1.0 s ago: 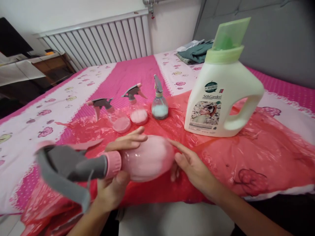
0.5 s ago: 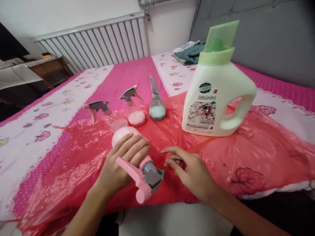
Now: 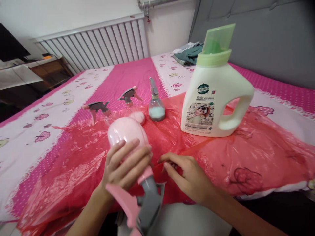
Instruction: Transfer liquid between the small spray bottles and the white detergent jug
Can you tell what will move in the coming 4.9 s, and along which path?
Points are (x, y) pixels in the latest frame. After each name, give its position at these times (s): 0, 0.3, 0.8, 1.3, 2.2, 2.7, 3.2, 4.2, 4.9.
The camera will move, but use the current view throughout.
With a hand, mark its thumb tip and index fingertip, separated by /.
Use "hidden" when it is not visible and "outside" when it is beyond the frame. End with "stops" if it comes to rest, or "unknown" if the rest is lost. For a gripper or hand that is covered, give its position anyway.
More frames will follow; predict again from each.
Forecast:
pink spray bottle with gray trigger head: (134, 152) (125, 158) (124, 148) (93, 164) (147, 162) (146, 164) (141, 161) (124, 157) (120, 150)
left hand: (146, 162)/(152, 158) (142, 161)/(145, 155) (132, 152)/(129, 147) (98, 157)/(103, 145) (118, 136)/(141, 139) (114, 139)/(135, 138) (110, 138)/(129, 137) (117, 150)/(122, 142) (109, 137)/(115, 136)
right hand: (165, 165)/(157, 165) (165, 164)/(158, 164) (167, 163)/(157, 158) (164, 165)/(155, 164) (157, 198)/(158, 147) (156, 201)/(157, 147) (150, 197)/(152, 146) (185, 138)/(169, 140) (199, 130)/(172, 131)

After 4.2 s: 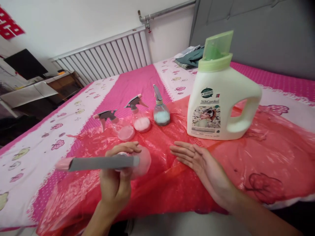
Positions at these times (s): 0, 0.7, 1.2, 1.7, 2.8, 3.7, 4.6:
pink spray bottle with gray trigger head: (134, 163) (130, 157) (126, 159) (123, 168) (136, 163) (130, 177) (126, 170)
left hand: (127, 156)/(131, 149) (120, 145)/(124, 143) (115, 147)/(121, 144) (112, 148)/(124, 144) (129, 152)/(131, 148) (113, 145)/(125, 146) (104, 147)/(117, 144)
right hand: (192, 143)/(176, 145) (207, 134)/(178, 135) (213, 131)/(185, 127) (213, 131)/(187, 127) (203, 134)/(183, 132) (198, 137)/(179, 139) (196, 139)/(179, 141)

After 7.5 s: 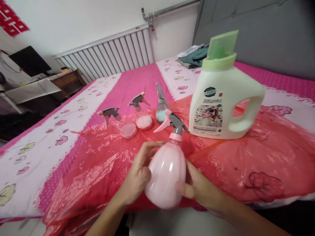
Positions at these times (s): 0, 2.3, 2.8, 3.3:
pink spray bottle with gray trigger head: (167, 169) (204, 152) (197, 149) (196, 152)
left hand: (147, 169)/(163, 148) (150, 154)/(155, 152) (150, 154)/(155, 151) (154, 157)/(158, 151)
right hand: (174, 190)/(163, 150) (193, 174)/(192, 137) (189, 169)/(192, 136) (186, 167)/(192, 135)

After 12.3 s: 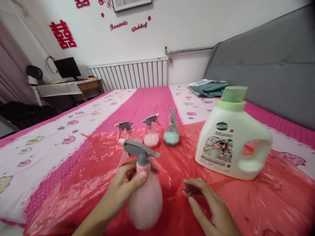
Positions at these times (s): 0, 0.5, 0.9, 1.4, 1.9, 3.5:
pink spray bottle with gray trigger head: (145, 193) (153, 190) (140, 187) (125, 183) (140, 172) (123, 181)
left hand: (141, 165)/(148, 168) (150, 176)/(154, 174) unknown

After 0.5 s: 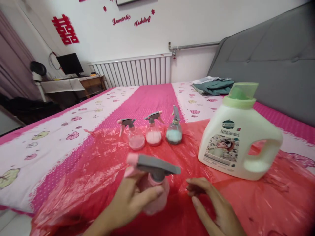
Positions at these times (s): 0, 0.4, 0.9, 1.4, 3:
pink spray bottle with gray trigger head: (156, 187) (143, 183) (129, 179) (143, 168) (126, 176)

